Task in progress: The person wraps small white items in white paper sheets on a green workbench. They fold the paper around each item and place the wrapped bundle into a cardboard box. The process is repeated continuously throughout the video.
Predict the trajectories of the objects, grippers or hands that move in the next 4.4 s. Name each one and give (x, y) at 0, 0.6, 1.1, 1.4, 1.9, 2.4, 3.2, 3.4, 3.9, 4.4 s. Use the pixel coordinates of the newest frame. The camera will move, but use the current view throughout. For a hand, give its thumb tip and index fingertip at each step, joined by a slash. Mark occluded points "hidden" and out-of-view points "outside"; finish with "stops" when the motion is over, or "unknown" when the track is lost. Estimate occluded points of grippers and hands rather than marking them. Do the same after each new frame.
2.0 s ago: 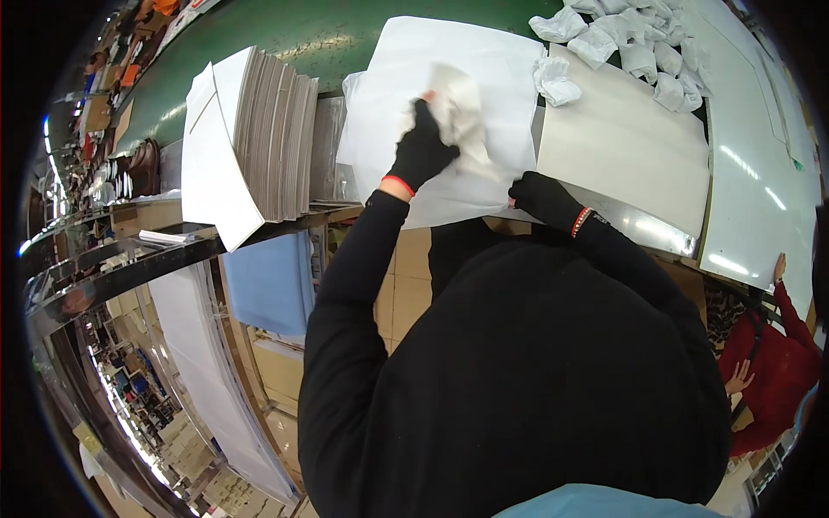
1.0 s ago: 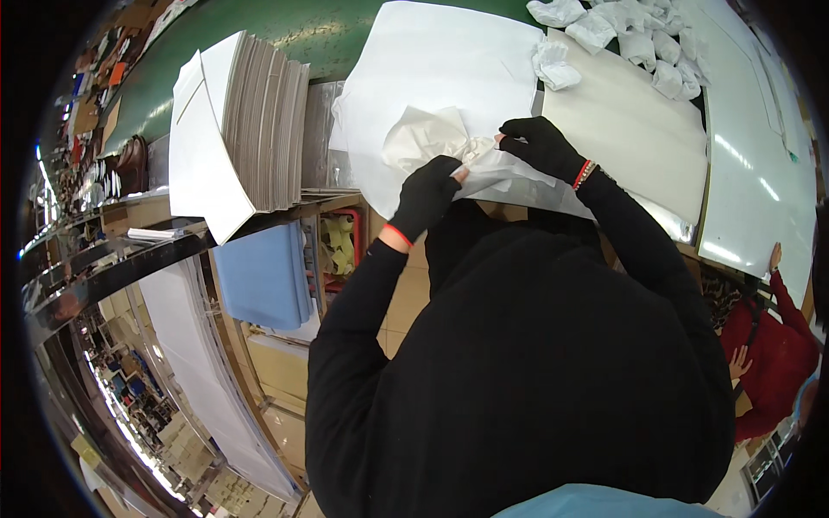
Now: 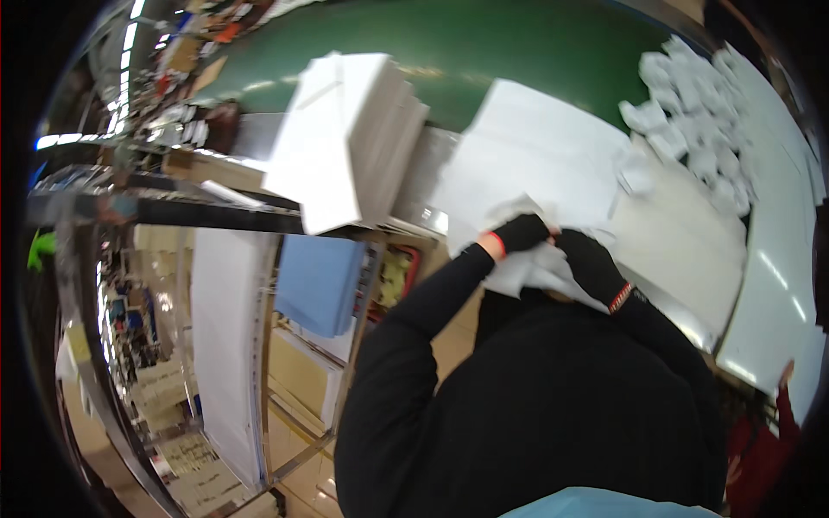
white wrapping paper sheet: (544, 259) (539, 258) (553, 247) (544, 238) (548, 204) (549, 211) (574, 252) (590, 258) (592, 295) (593, 240)
left hand: (549, 236)/(553, 238) (523, 266)/(520, 221) (543, 242)/(543, 221) (542, 216)/(528, 195) (538, 211)/(531, 187) (543, 190)/(540, 188) (574, 227)/(568, 195) (606, 290)/(594, 239) (567, 259)/(576, 240) (581, 247)/(569, 222)
right hand: (567, 253)/(555, 241) (565, 279)/(554, 238) (566, 239)/(570, 219) (557, 246)/(551, 215) (562, 204)/(570, 175) (555, 194)/(549, 185) (581, 298)/(581, 265) (583, 290)/(583, 260) (625, 343)/(614, 306) (619, 250)/(624, 227)

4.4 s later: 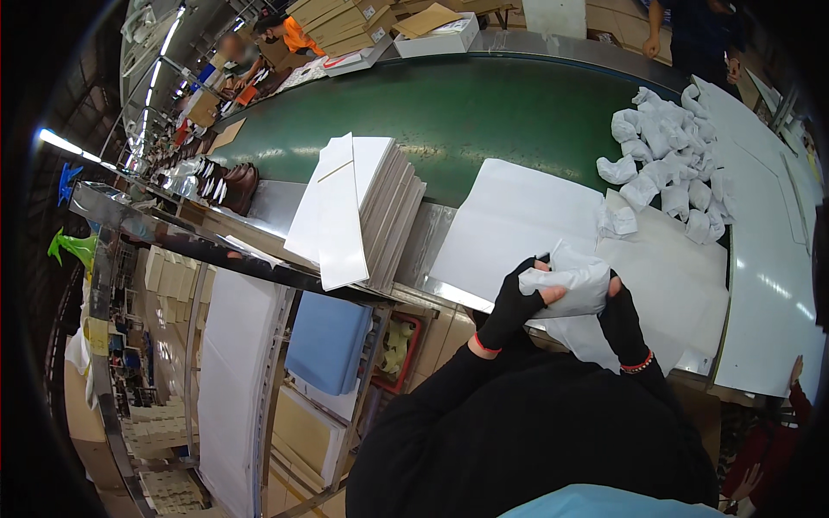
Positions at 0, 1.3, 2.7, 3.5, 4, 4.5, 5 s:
white wrapping paper sheet: (570, 285) (575, 318) hidden hidden hidden hidden hidden
thin white tissue sheet: (658, 295) (658, 295) (658, 295) (670, 286) (565, 232) (469, 202) (464, 189)
cream stuffing paper sheet: hidden hidden hidden hidden (656, 274) (653, 276) (607, 245)
left hand: (558, 290)/(548, 272) (567, 273)/(581, 265) (581, 312)/(583, 298) (557, 309)/(555, 289) (532, 218)/(519, 193) (515, 232)/(505, 182) (529, 239)/(530, 239)
right hand: (593, 291)/(598, 272) (601, 267)/(567, 235) (684, 412)/(693, 404) (657, 294)/(667, 293) (655, 306)/(675, 286) (674, 305)/(683, 296) (650, 304)/(665, 279)

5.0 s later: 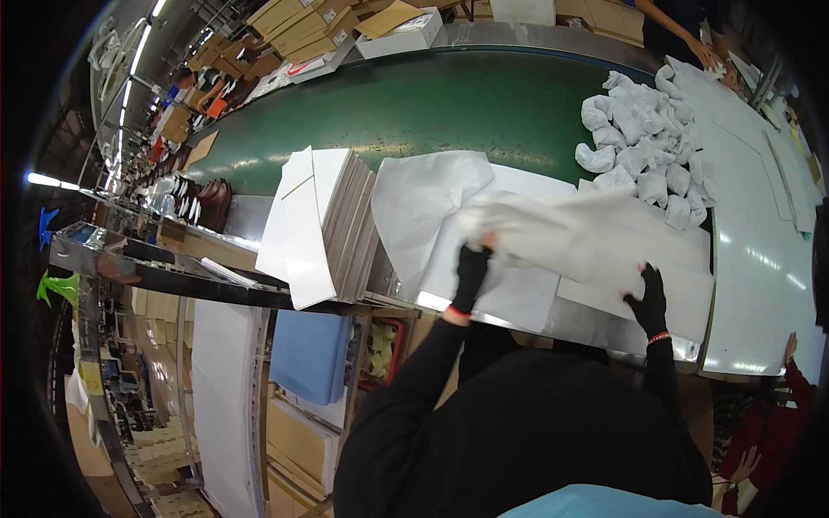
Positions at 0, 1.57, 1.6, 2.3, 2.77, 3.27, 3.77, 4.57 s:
thin white tissue sheet: (425, 201) (425, 201) (425, 201) (426, 142) (519, 230) (504, 245) (508, 230) (488, 265)
cream stuffing paper sheet: (576, 240) (408, 283) (398, 284) (381, 245) (493, 266) (409, 244) (509, 263) (521, 272)
left hand: (493, 241)/(494, 240) (366, 310)/(343, 275) (381, 307)/(347, 265) (372, 276)/(345, 267) (489, 279)/(489, 255) (428, 244)/(408, 221) (489, 272)/(478, 248) (516, 286)/(514, 263)
right hand: (627, 293)/(642, 267) (390, 289)/(365, 269) (383, 289)/(357, 269) (462, 137)/(450, 123) (549, 313)/(538, 293) (542, 300)/(535, 281) (526, 314)/(516, 304) (539, 336)/(537, 326)

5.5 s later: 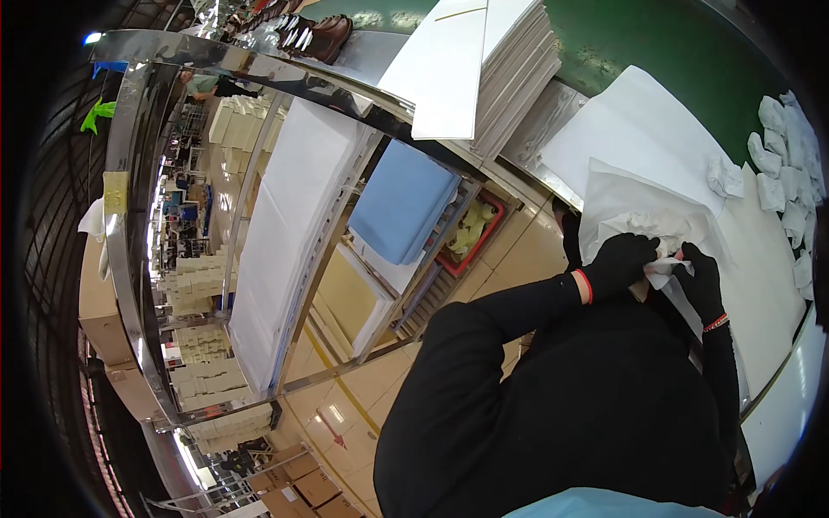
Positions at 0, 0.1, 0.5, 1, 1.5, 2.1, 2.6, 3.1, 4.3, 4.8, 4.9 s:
thin white tissue sheet: (648, 227) (652, 229) (656, 235) (662, 239) (666, 213) (666, 230) (674, 226) (686, 233) (687, 257) (686, 247) (683, 255)
left hand: (651, 278)/(656, 248) (653, 264)/(653, 247) (652, 237)/(649, 227) (648, 266)/(662, 236) (663, 206)/(660, 186) (656, 251)/(657, 216) (662, 206)/(653, 194) (676, 225)/(672, 217) (698, 240)/(698, 206) (693, 254)/(681, 221) (688, 256)/(678, 226)
right hand: (678, 267)/(682, 253) (680, 266)/(684, 254) (653, 276)/(660, 239) (654, 271)/(664, 237) (675, 208)/(685, 191) (670, 251)/(678, 223) (686, 234)/(692, 233) (697, 241)/(683, 243) (678, 289)/(713, 221) (682, 302)/(688, 263) (681, 306)/(685, 277)

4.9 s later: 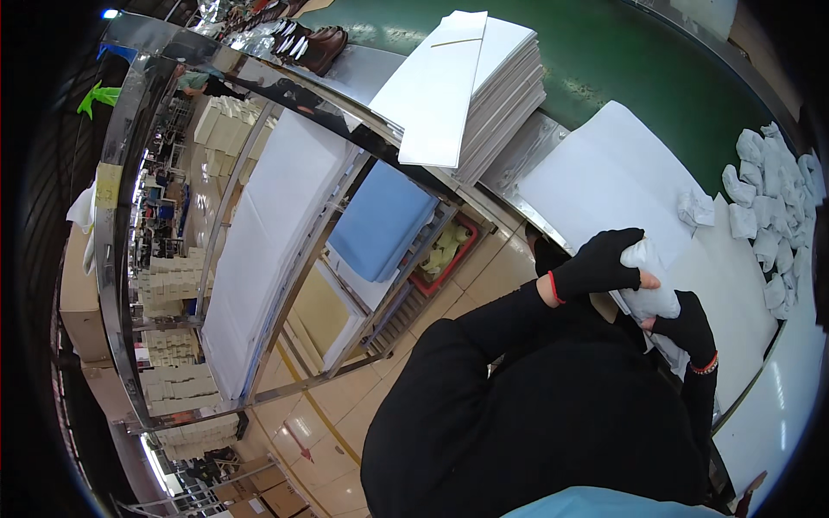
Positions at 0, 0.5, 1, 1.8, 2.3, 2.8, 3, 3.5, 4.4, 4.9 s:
thin white tissue sheet: (649, 281) (653, 312) (665, 261) (661, 307) (664, 306) (669, 298) (656, 281) (694, 330) hidden hidden
cream stuffing paper sheet: (725, 304) (725, 304) (725, 304) (725, 304) (725, 304) (725, 304) (725, 304) (725, 304) (723, 291) (708, 260)
left hand: (653, 282)/(644, 254) (649, 270)/(658, 267) (659, 264)/(655, 237) (658, 303)/(658, 283) (674, 258)/(665, 283) (689, 265)/(693, 270) (668, 252)/(661, 255) (709, 306)/(707, 288) (643, 269)/(639, 244) (680, 217)/(673, 199)
right hand: (646, 328)/(651, 301) (666, 370)/(672, 327) (704, 276)/(698, 267) (665, 325)/(674, 304) (666, 329)/(668, 307) (701, 260)/(692, 217) (671, 253)/(681, 222) (680, 353)/(705, 325) (723, 325)/(730, 318) (711, 337)/(730, 321)

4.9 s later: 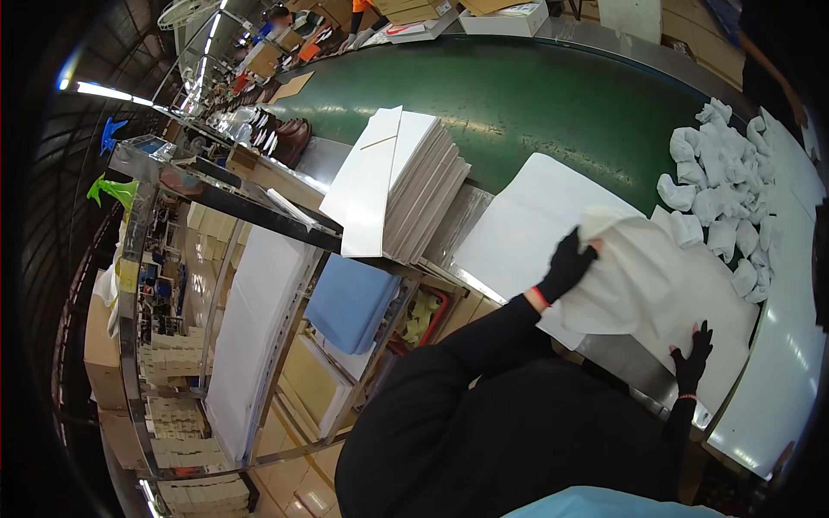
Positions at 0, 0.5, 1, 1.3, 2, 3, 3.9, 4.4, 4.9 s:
cream stuffing paper sheet: (641, 278) (618, 283) (563, 267) (602, 273) (584, 277) (514, 242) (504, 235) (505, 244) (561, 256)
small wrapped white bundle: (628, 230) (628, 230) (628, 230) (628, 230) (628, 230) (628, 230) (628, 230) (651, 209) (631, 191)
left hand: (601, 248)/(595, 232) (574, 270)/(558, 235) (558, 246)/(559, 229) (596, 306)/(581, 241) (580, 308)/(558, 235) (522, 265)/(505, 227) (490, 254)/(485, 223) (504, 253)/(509, 241) (547, 267)/(564, 245)
right hand: (682, 346)/(699, 325) (693, 291)/(688, 284) (594, 320)/(625, 262) (637, 292)/(643, 268) (605, 291)/(604, 267) (569, 308)/(570, 293) (557, 324)/(566, 305) (616, 256)/(628, 233) (557, 321)/(562, 314)

